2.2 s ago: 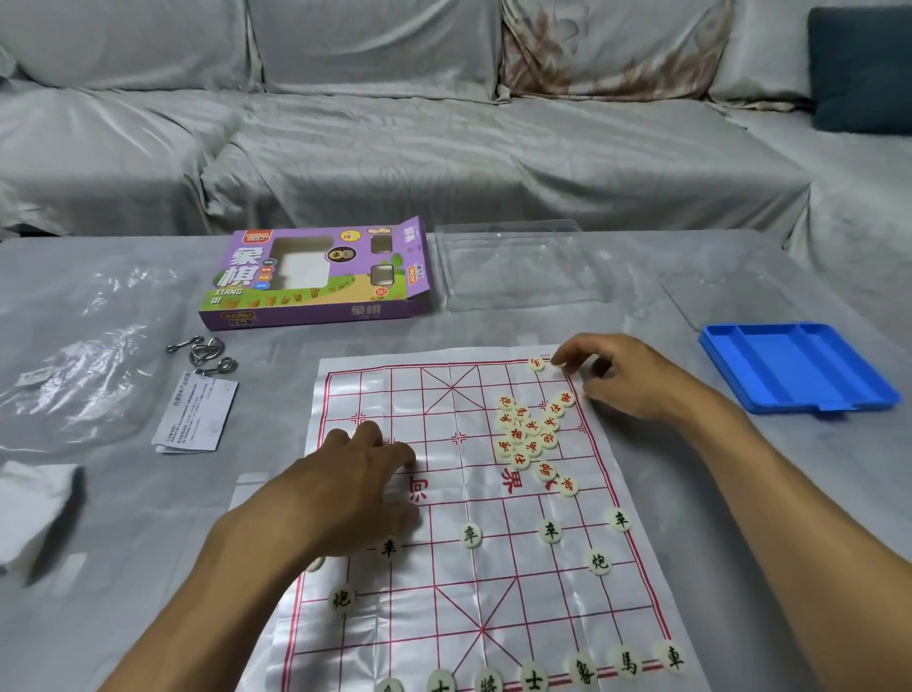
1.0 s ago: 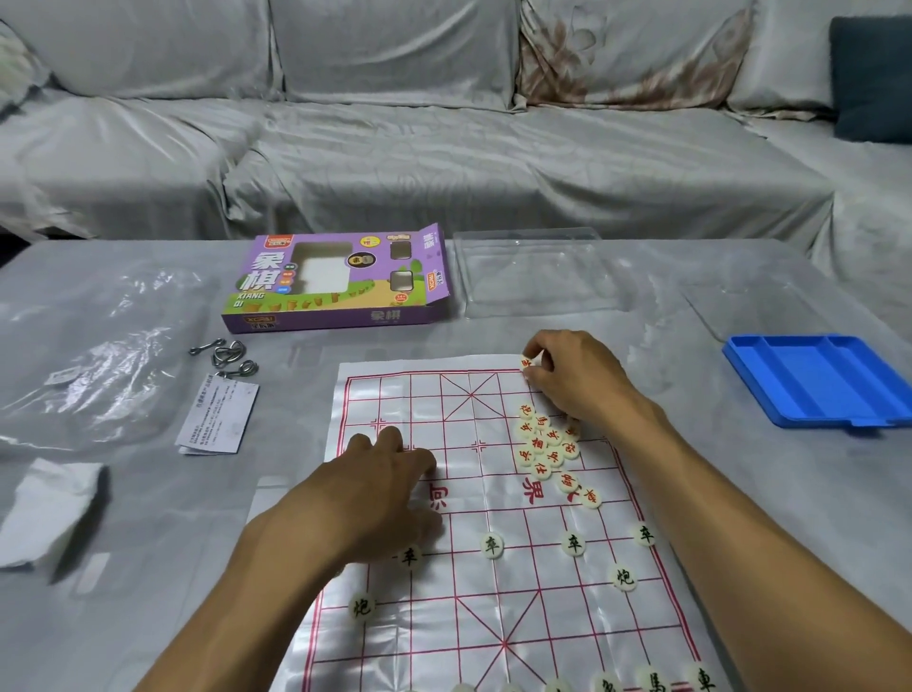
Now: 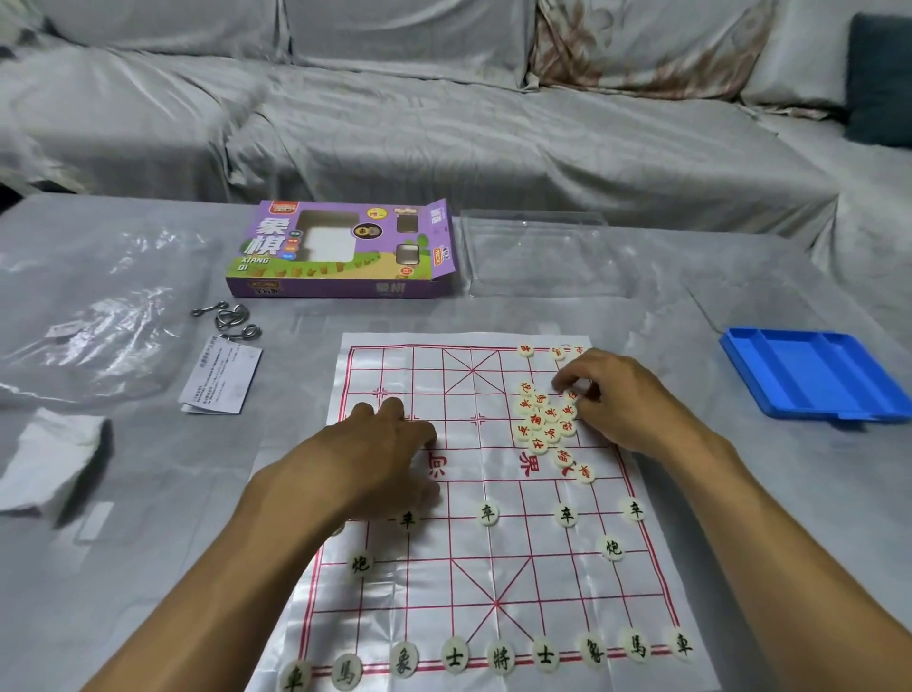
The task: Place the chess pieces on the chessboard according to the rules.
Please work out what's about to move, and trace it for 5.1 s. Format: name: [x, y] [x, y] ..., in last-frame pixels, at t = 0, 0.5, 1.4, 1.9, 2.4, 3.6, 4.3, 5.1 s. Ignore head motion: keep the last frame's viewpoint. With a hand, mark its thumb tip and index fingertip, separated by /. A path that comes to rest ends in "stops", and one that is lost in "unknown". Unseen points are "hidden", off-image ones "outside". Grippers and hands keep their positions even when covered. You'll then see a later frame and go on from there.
red advisor chess piece: [567, 411] [573, 394] [500, 347] stops
red cannon chess piece: [567, 427] [567, 427] [567, 427] [567, 427] [567, 427] [576, 418] [577, 410] [570, 395]
right hand: [579, 397]/[552, 385] [571, 402]/[567, 384] [492, 347]/[501, 332] [494, 349]/[498, 337] [600, 379]/[601, 363] [563, 427]/[567, 403] [573, 419]/[570, 396] [565, 397]/[564, 382]

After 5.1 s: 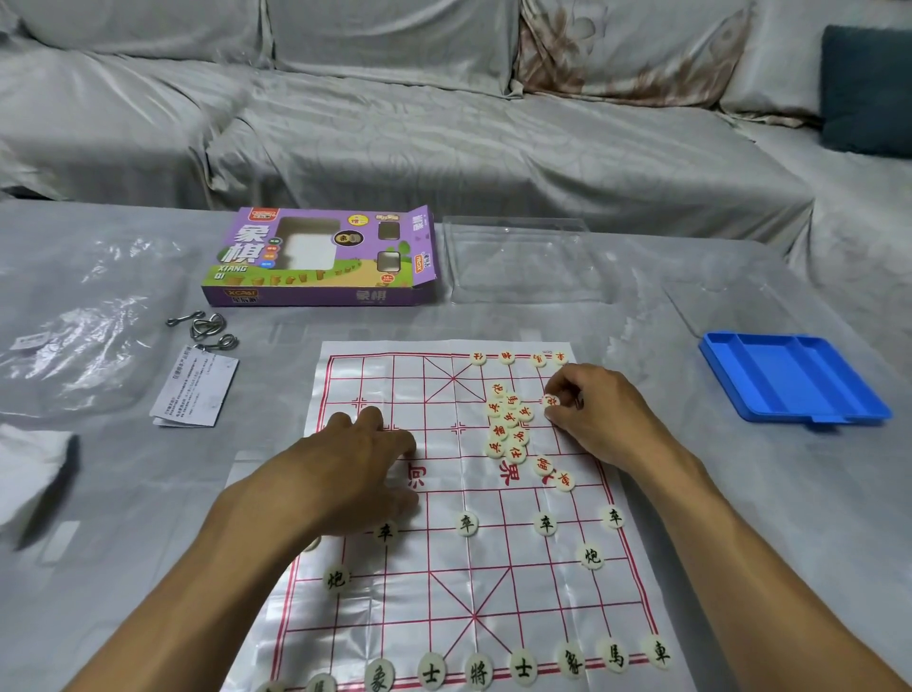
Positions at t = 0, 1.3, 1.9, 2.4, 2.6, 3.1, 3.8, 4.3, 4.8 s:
red soldier chess piece: [524, 414] [572, 384] [581, 422] hidden hidden hidden hidden hidden [571, 421]
red chariot chess piece: [564, 481] [564, 481] [564, 481] [564, 481] [564, 481] [554, 478] [516, 450] [459, 396] [360, 365]
left hand: [427, 488]/[427, 437] [426, 488]/[426, 438] [426, 489]/[426, 440] [426, 489]/[426, 438] [427, 491]/[425, 440] [426, 493]/[426, 440] [426, 492]/[426, 439] [407, 484]/[396, 458] [365, 460]/[374, 447]
right hand: [545, 405]/[545, 389] [563, 388]/[565, 376] [576, 429]/[567, 406] [521, 431]/[518, 415] [508, 439]/[508, 422] [552, 488]/[549, 459] [509, 469]/[516, 441] [442, 402]/[469, 395] [348, 381]/[350, 356]

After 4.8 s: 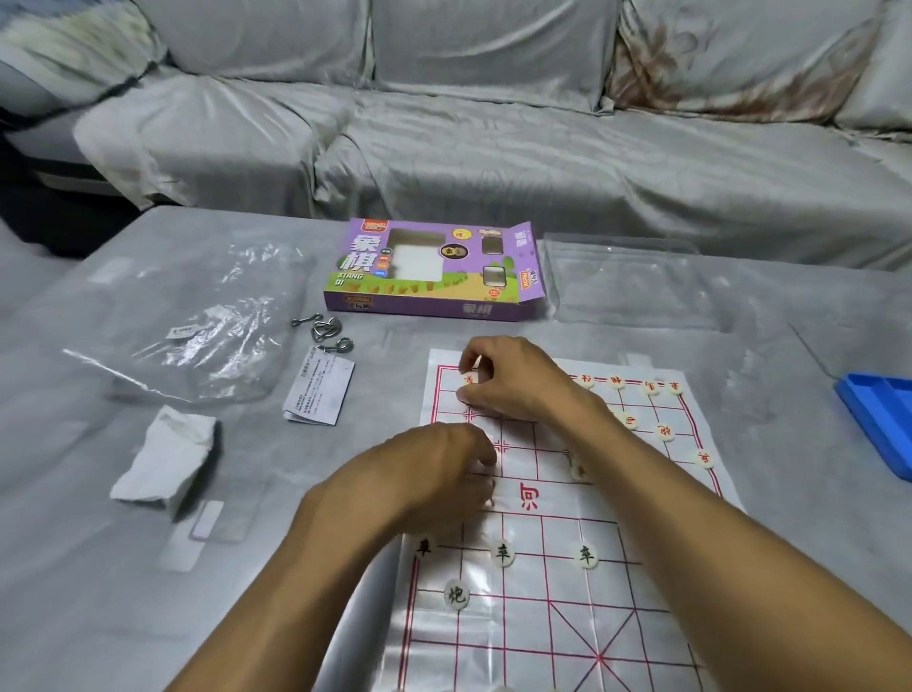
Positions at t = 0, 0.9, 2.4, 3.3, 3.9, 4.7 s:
red chariot chess piece: [470, 378] [444, 368] stops
red soldier chess piece: hidden hidden [632, 448] [506, 444] stops
left hand: [488, 476]/[490, 463] [439, 472]/[444, 454] [461, 480]/[455, 447] [461, 483]/[450, 450] [463, 480]/[447, 457] [464, 483]/[455, 453]
right hand: [459, 393]/[461, 369] [437, 368]/[441, 352] [628, 451]/[616, 429] [508, 450]/[491, 424] [588, 409]/[591, 399] [566, 469]/[569, 448]

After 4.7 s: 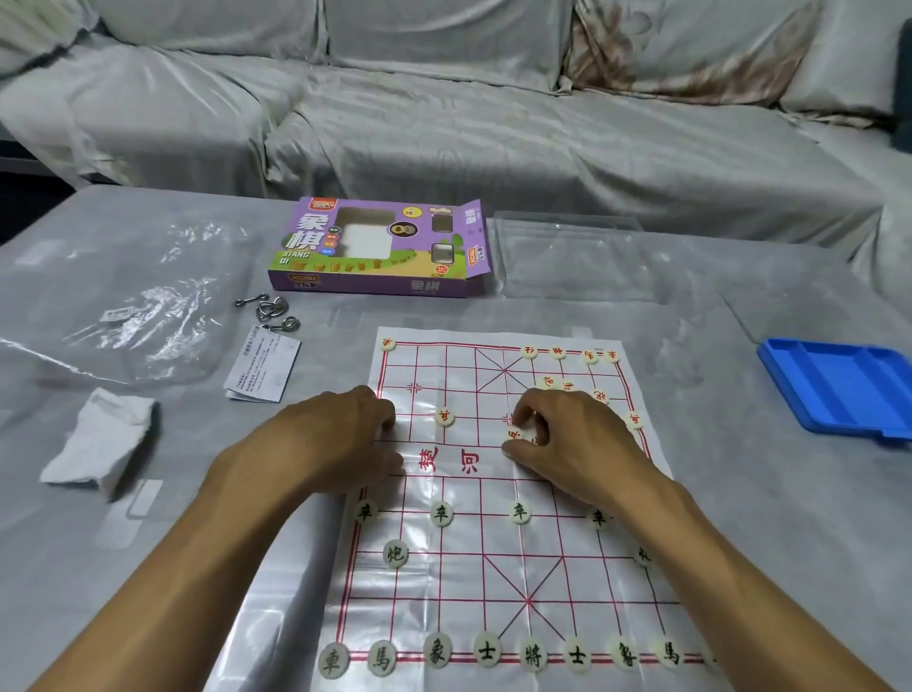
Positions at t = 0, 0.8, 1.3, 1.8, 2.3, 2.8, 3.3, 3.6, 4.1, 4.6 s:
red soldier chess piece: [514, 435] [401, 412] [382, 411] stops
red advisor chess piece: hidden hidden hidden hidden [516, 437] [508, 435] [502, 435] [500, 430] [473, 348] [473, 346]
left hand: [405, 450]/[398, 423] [381, 465]/[359, 412] [375, 462]/[358, 407] [388, 468]/[366, 401] [389, 469]/[370, 395] stops
right hand: [504, 433]/[508, 414] [403, 411]/[384, 390] [375, 409]/[376, 390] [547, 441]/[550, 433] [504, 442]/[507, 425] [507, 435]/[495, 416] [489, 434]/[495, 426] [496, 430]/[486, 408] [471, 346]/[465, 324] [513, 354]/[511, 334]

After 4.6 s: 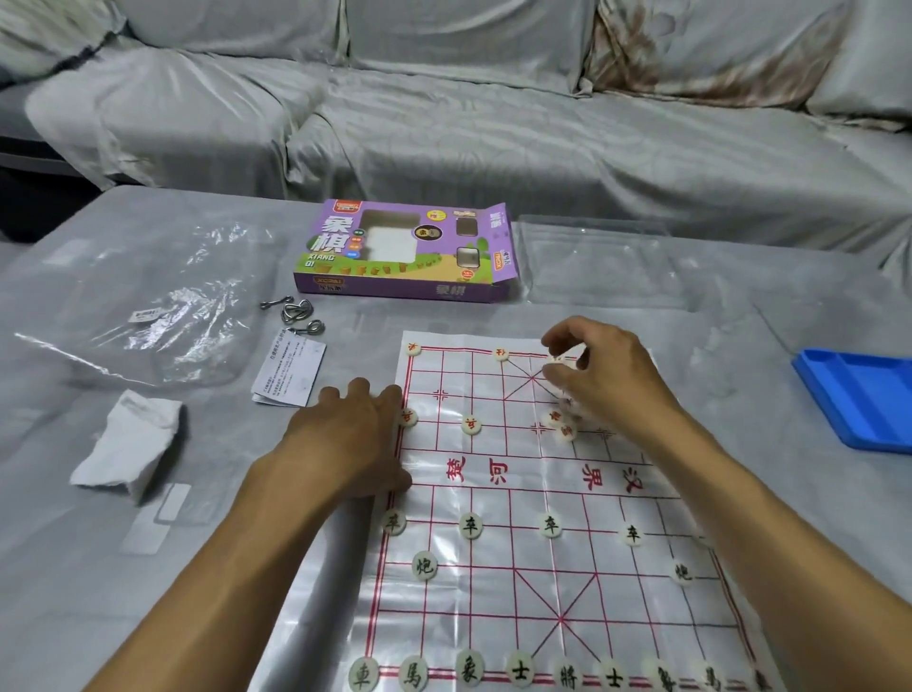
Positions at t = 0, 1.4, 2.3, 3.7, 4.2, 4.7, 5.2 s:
red general chess piece: [566, 432] [552, 429] [532, 354] stops
red soldier chess piece: [554, 418] [554, 418] [554, 418] [556, 444] [541, 431] stops
right hand: [544, 362]/[542, 342] [544, 436]/[538, 410] [531, 357]/[520, 333] [561, 450]/[552, 432] [534, 434]/[529, 414] [571, 420]/[546, 397] [563, 436]/[577, 424]

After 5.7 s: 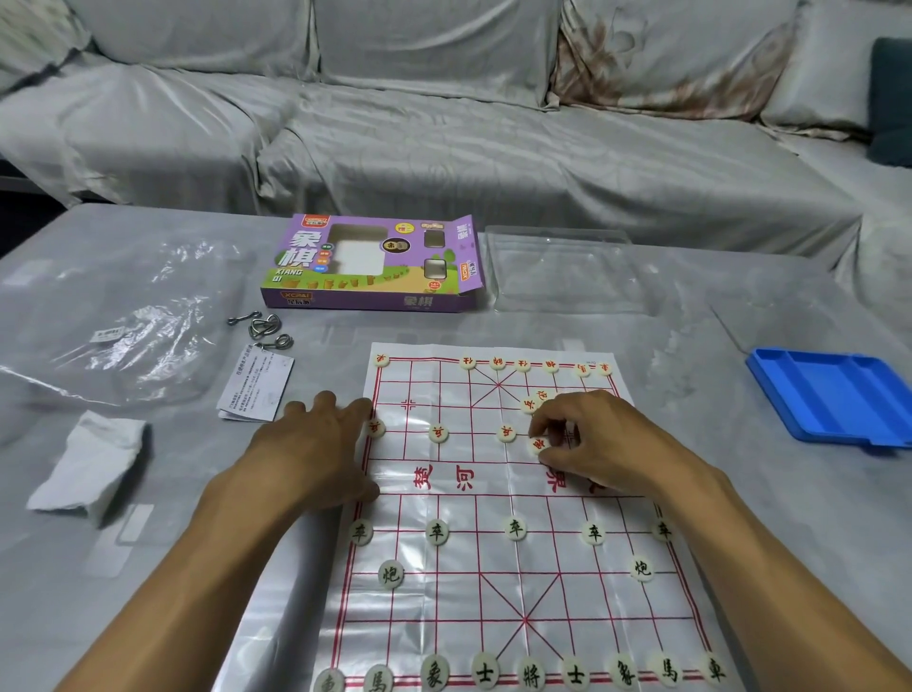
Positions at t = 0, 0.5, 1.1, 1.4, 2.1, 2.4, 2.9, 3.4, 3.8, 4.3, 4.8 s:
red elephant chess piece: [539, 444] [467, 371] [441, 351] [511, 332] [437, 358] [439, 361] [439, 361] [439, 361] [439, 361] hidden hidden
red horse chess piece: hidden hidden hidden [560, 400] [560, 400] [560, 400] [560, 400] [562, 408] [558, 407] [405, 351] [410, 359]
right hand: [540, 450]/[531, 436] [457, 376]/[467, 359] [436, 349]/[448, 340] [505, 330]/[514, 326] [429, 359]/[438, 348] [446, 353]/[455, 339] [600, 384]/[594, 379] [550, 410]/[568, 400] [547, 408]/[553, 392] [396, 348]/[404, 334] [411, 348]/[419, 329]

